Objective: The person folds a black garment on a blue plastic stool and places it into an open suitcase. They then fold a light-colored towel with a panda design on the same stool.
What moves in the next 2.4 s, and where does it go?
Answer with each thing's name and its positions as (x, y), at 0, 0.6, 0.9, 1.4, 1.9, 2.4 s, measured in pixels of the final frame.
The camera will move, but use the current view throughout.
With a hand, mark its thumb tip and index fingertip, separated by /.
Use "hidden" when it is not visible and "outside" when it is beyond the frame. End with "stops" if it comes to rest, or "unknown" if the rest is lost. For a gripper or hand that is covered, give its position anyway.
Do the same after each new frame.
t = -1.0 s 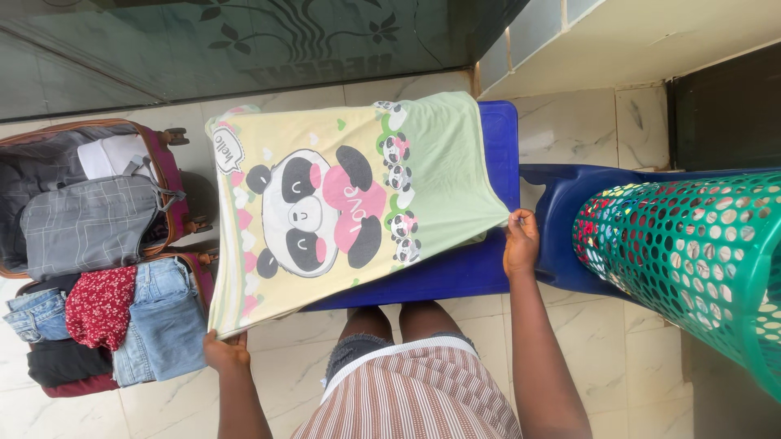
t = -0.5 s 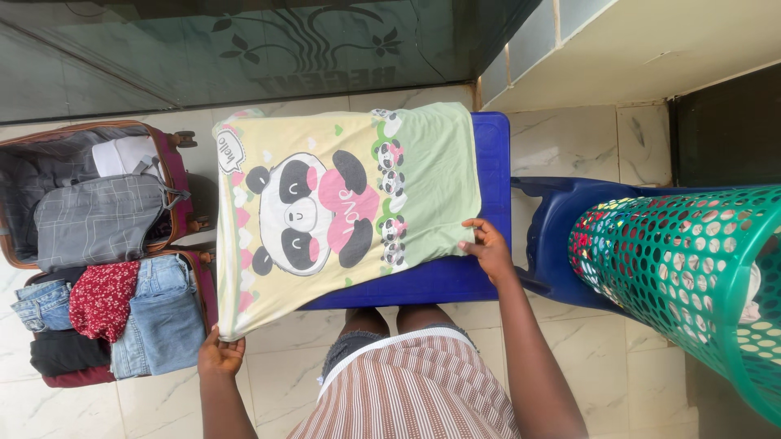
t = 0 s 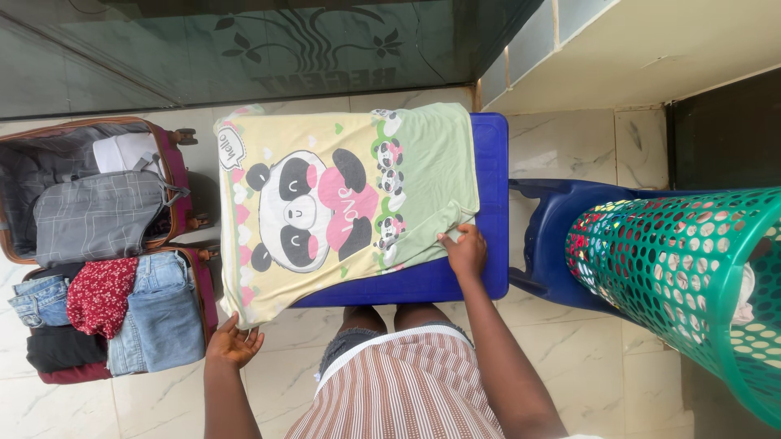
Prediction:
yellow and green panda towel: (342, 206) (339, 209) (334, 202) (323, 148) (365, 204) (361, 203)
left hand: (234, 310)/(242, 311) (224, 301)/(236, 295) (175, 241)/(180, 227) (144, 146)/(131, 149) (227, 265)/(230, 272) (226, 299)/(228, 301)
right hand: (440, 239)/(458, 231) (441, 247)/(449, 238) (463, 204)/(461, 201) (573, 135)/(570, 128) (504, 285)/(505, 273) (492, 297)/(500, 295)

